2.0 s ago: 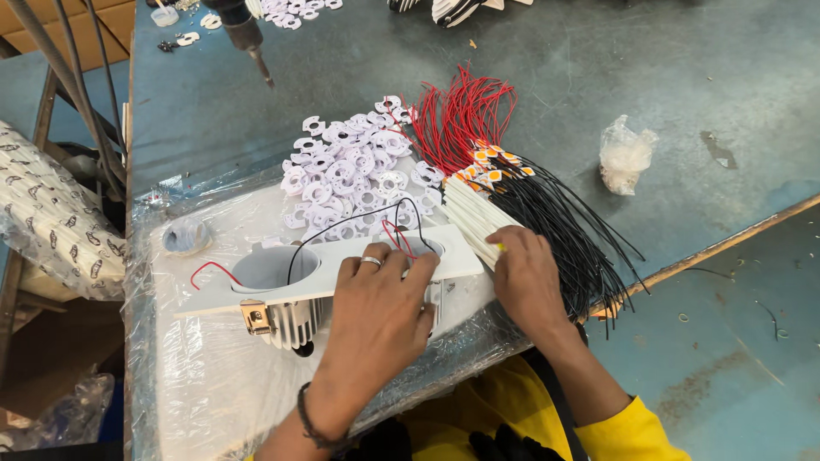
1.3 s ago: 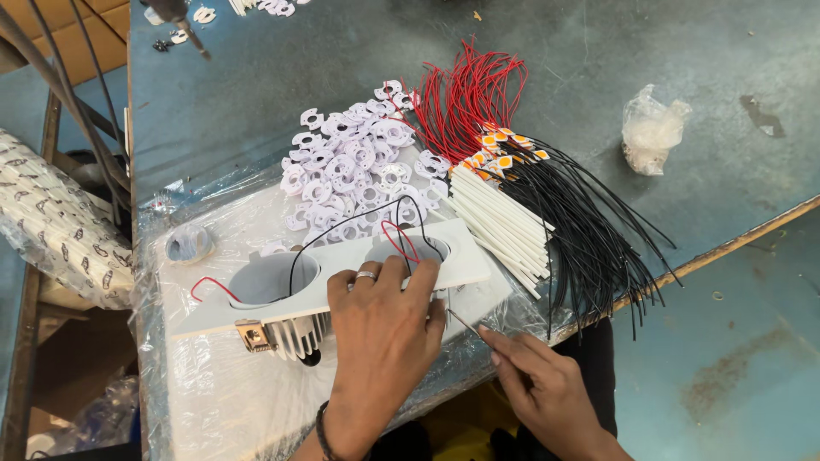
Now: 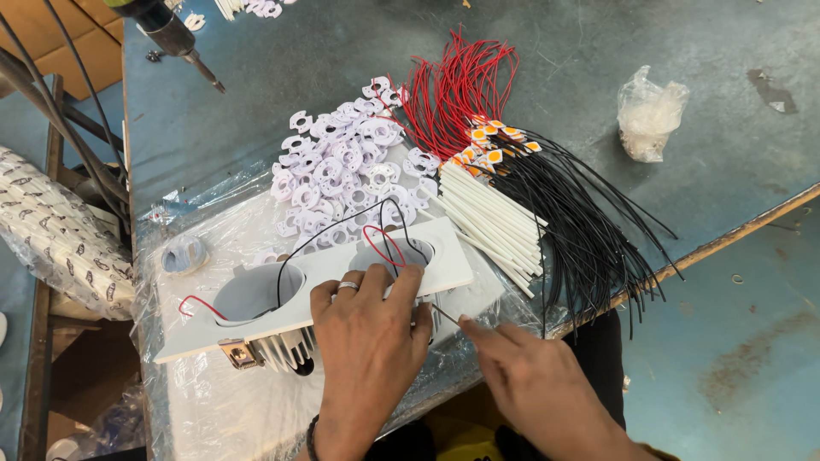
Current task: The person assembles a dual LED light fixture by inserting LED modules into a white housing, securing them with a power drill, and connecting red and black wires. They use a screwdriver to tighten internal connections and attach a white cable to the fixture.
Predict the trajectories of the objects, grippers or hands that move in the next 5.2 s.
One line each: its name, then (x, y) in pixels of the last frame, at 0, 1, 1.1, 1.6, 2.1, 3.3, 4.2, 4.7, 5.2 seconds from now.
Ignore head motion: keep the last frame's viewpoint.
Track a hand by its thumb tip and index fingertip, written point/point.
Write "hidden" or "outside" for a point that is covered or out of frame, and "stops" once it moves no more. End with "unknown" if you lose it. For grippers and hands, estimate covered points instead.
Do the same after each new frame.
white dual LED light fixture: (315, 302) (322, 303) (323, 302) (322, 303) (321, 306) (326, 302) (355, 301) (349, 305) (333, 308)
yellow-handled screwdriver: (459, 325) (461, 343) (462, 341) (467, 351) (463, 353) (512, 267) stops
left hand: (421, 305)/(413, 274) (428, 306)/(417, 278) (428, 308)/(417, 277) (429, 309)/(417, 282) (426, 310)/(416, 283) (386, 334)/(383, 279) (455, 316)/(442, 302) (446, 305)/(442, 311) (392, 355)/(374, 274)
right hand: (486, 359)/(465, 318) (472, 346)/(455, 335) (471, 346)/(454, 333) (478, 359)/(464, 346) (474, 368)/(460, 361) (463, 293)/(460, 277) (428, 341)/(465, 281) (428, 341)/(466, 280) (531, 269)/(558, 226)

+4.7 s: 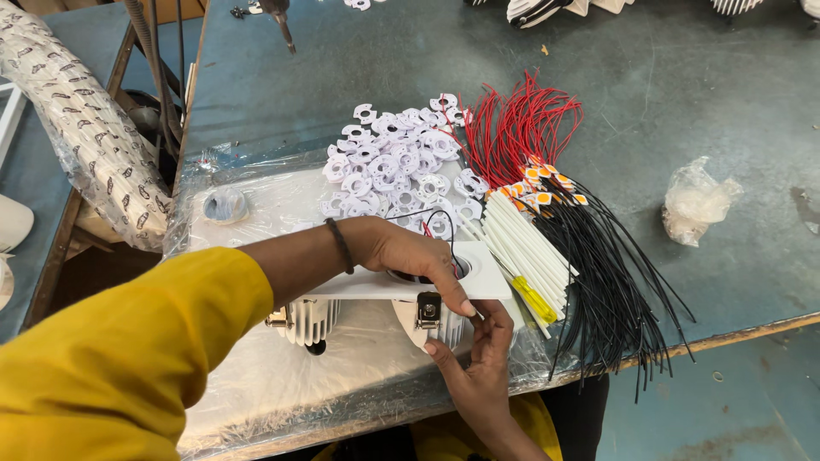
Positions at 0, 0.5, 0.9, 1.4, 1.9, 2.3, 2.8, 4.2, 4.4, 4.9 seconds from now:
white dual LED light fixture: (365, 289) (357, 286) (347, 327) (340, 327) (346, 331) (342, 330) (336, 333) (332, 325) stops
left hand: (462, 313)/(453, 318) (403, 345)/(403, 265) (368, 384)/(388, 337) (375, 387)/(385, 345) (384, 389)/(394, 353) (379, 390)/(390, 355) (374, 389)/(387, 357) (374, 385)/(381, 348) (375, 385)/(381, 349) (369, 383)/(376, 343)
right hand: (430, 344)/(480, 295) (551, 298)/(590, 264) (436, 322)/(448, 260) (411, 348)/(416, 263) (636, 313)/(626, 272) (647, 386)/(642, 367) (629, 386)/(616, 366) (437, 330)/(423, 327) (442, 330)/(428, 327) (428, 341)/(421, 327)

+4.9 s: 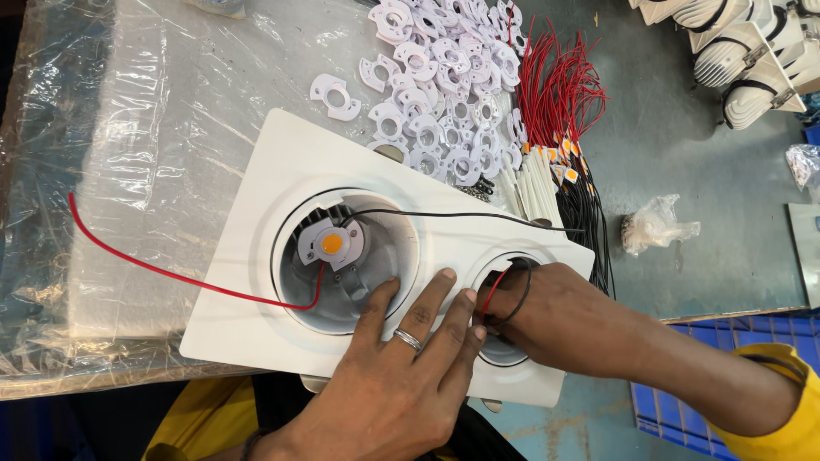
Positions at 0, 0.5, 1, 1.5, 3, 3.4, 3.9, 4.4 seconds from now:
white dual LED light fixture: (382, 269) (384, 268) (385, 268) (387, 270) (382, 265) (387, 273) (413, 272) (434, 286)
left hand: (458, 378)/(467, 328) (456, 383)/(467, 331) (455, 389)/(467, 335) (442, 387)/(460, 337) (437, 381)/(462, 326) (438, 369)/(471, 319) (436, 371)/(496, 320) (433, 377)/(490, 342)
right hand: (491, 329)/(485, 310) (495, 328)/(490, 313) (504, 326)/(498, 317) (506, 375)/(509, 350) (494, 363)/(497, 348) (494, 339)/(484, 329) (495, 379)/(484, 368) (474, 393)/(472, 396)

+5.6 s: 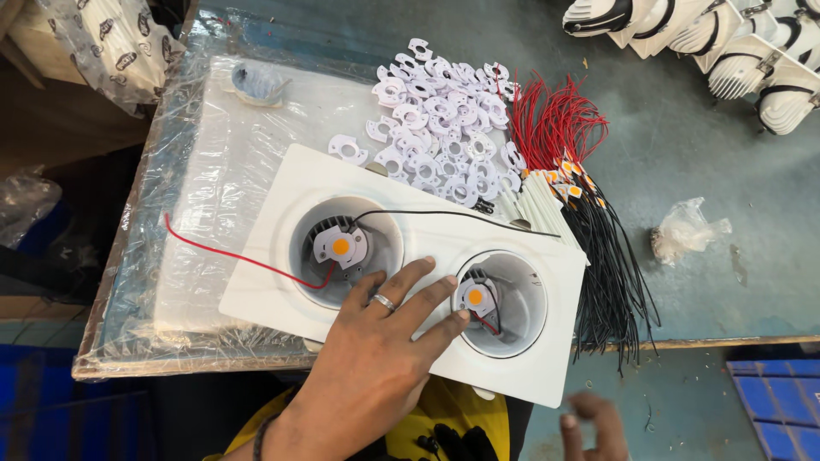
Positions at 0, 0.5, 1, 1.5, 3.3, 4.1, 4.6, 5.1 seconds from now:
white dual LED light fixture: (404, 275) (445, 315) (445, 310) (372, 333) (408, 331) (359, 328) (348, 323) (358, 323)
left hand: (424, 352)/(456, 317) (338, 230)/(346, 208) (334, 335)/(336, 283) (321, 341)/(329, 290) (327, 361)/(335, 295) (291, 313)/(313, 280) (285, 311)/(311, 278) (292, 310)/(314, 276)
right hand: (563, 400)/(572, 389) (578, 334)/(602, 288) (578, 263)/(587, 243) (382, 369)/(392, 328) (500, 320)/(504, 302) (410, 338)/(370, 329) (403, 326)/(379, 325) (396, 331)/(372, 329)

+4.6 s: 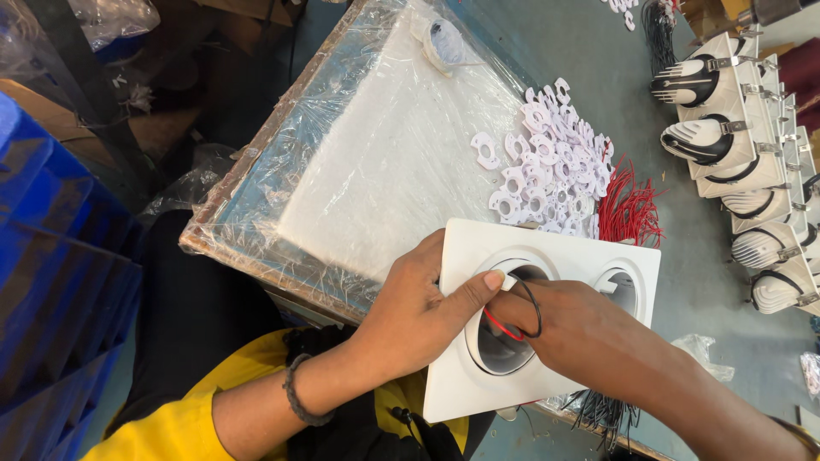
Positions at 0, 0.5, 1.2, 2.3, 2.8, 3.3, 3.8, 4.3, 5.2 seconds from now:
white dual LED light fixture: (541, 314) (544, 317) (542, 323) (577, 324) (589, 337) (589, 333) (593, 351) (563, 306) (586, 283)
left hand: (500, 276)/(495, 254) (501, 277)/(497, 254) (489, 274)/(487, 254) (500, 252)/(484, 234) (501, 263)/(480, 244) (504, 283)/(481, 250) (512, 312)/(491, 267) (520, 250)/(515, 216) (498, 266)/(485, 268)
right hand: (523, 332)/(506, 321) (516, 334)/(500, 322) (522, 349)/(519, 337) (507, 385)/(503, 364) (457, 420)/(463, 421) (511, 390)/(509, 373) (484, 425)/(489, 425) (495, 335)/(485, 315) (510, 309)/(490, 300)

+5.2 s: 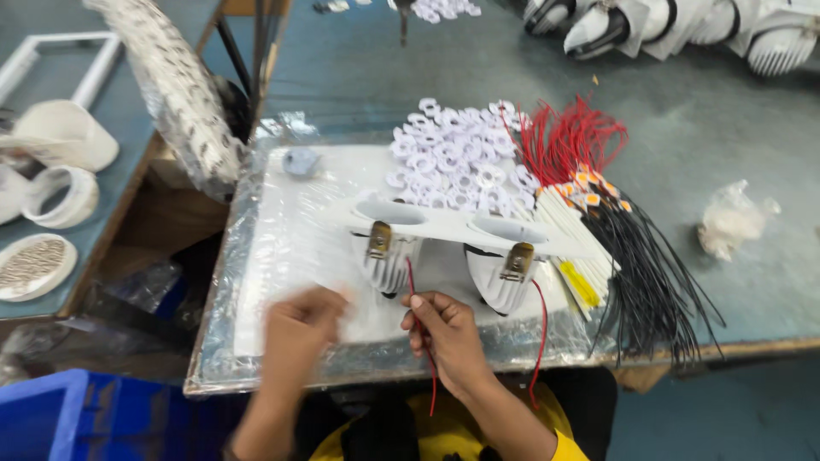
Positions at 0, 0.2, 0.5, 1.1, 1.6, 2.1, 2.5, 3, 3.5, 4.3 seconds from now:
white cable sleeve: hidden hidden hidden (580, 212) (494, 402) (475, 403) (473, 394) (482, 418) (515, 386) (433, 302)
left hand: (343, 286)/(349, 291) (397, 309)/(399, 312) (411, 315)/(418, 320) (419, 325)/(424, 329) (437, 381)/(439, 381) (433, 372)/(435, 370) (443, 373)/(443, 379) (451, 374)/(444, 381) (433, 305)/(461, 318) (477, 394)/(491, 374)
right hand: (416, 299)/(402, 304) (423, 332)/(410, 338) outside (572, 167)/(570, 167) (506, 415)/(496, 391) (477, 412)/(473, 396) (474, 403)/(471, 385) (477, 403)/(475, 394) (506, 384)/(507, 370) (399, 271)/(405, 263)

